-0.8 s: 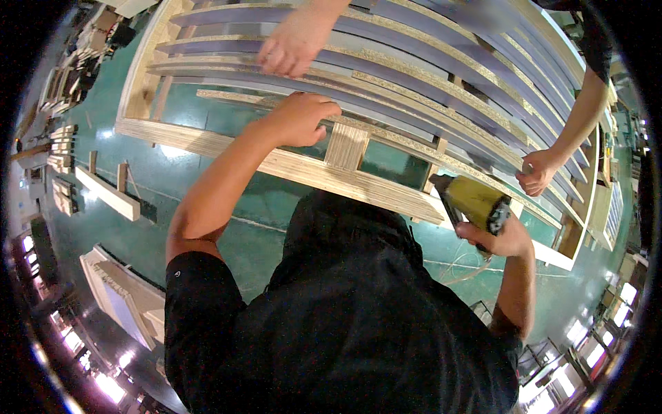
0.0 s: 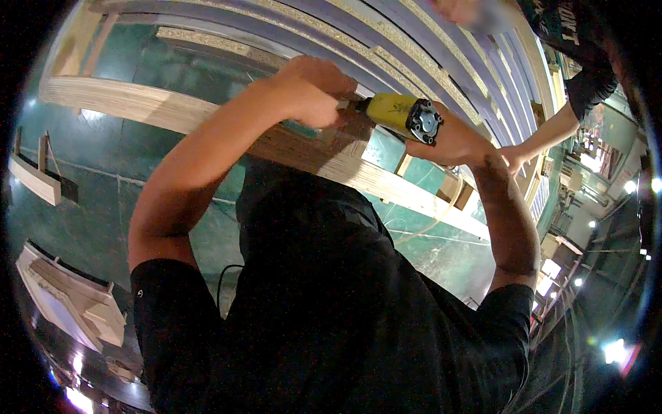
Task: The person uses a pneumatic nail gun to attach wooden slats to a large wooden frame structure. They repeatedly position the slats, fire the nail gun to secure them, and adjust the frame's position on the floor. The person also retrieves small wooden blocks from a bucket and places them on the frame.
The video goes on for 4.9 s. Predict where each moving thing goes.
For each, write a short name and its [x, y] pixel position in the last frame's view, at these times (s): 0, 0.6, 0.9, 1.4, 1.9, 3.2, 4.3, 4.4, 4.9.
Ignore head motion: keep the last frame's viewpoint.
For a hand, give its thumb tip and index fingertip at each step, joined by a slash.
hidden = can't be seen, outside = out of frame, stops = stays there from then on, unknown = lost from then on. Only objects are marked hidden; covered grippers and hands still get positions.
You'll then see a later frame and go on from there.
yellow pneumatic nail gun: [399, 116] [396, 114] [398, 116] [407, 123] [444, 180] [483, 195] [485, 201] [485, 204] [482, 228]
left hand: [336, 111]/[339, 94] [347, 118]/[338, 94] [342, 118]/[337, 93] [343, 119]/[342, 89] [350, 125]/[353, 97] [440, 219]/[454, 200] [437, 221]/[462, 200] [436, 220]/[467, 200] [445, 214]/[469, 188]
right hand: [408, 147]/[409, 110] [404, 147]/[408, 110] [406, 151]/[409, 113] [413, 155]/[418, 119] [447, 206]/[448, 167] [486, 214]/[487, 189] [486, 220]/[486, 194] [485, 225]/[485, 197] [480, 243]/[480, 227]

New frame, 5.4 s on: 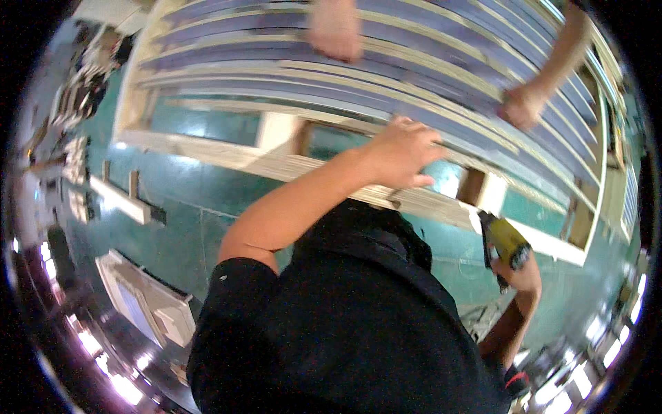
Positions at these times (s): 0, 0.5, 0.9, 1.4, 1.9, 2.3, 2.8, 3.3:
yellow pneumatic nail gun: [504, 243] [359, 188] [299, 170] [227, 150] [168, 183] [176, 185] [150, 182] [120, 174]
long gray-faced particleboard slat: [362, 100] [362, 100] [362, 100] [307, 100] [277, 76] [269, 72] [211, 79] [171, 75]
left hand: [428, 180]/[442, 154] [209, 119]/[207, 109] [160, 89]/[160, 67] [153, 89]/[158, 78] [157, 85]/[158, 78] [155, 84]/[157, 77] [160, 83]/[161, 81] [161, 82]/[165, 81]
right hand: [493, 263]/[497, 238] [356, 217]/[351, 190] [294, 199]/[293, 174] [211, 177]/[226, 157] [156, 203]/[166, 196] [164, 207]/[173, 198] [138, 193]/[153, 178] [112, 181]/[125, 171]

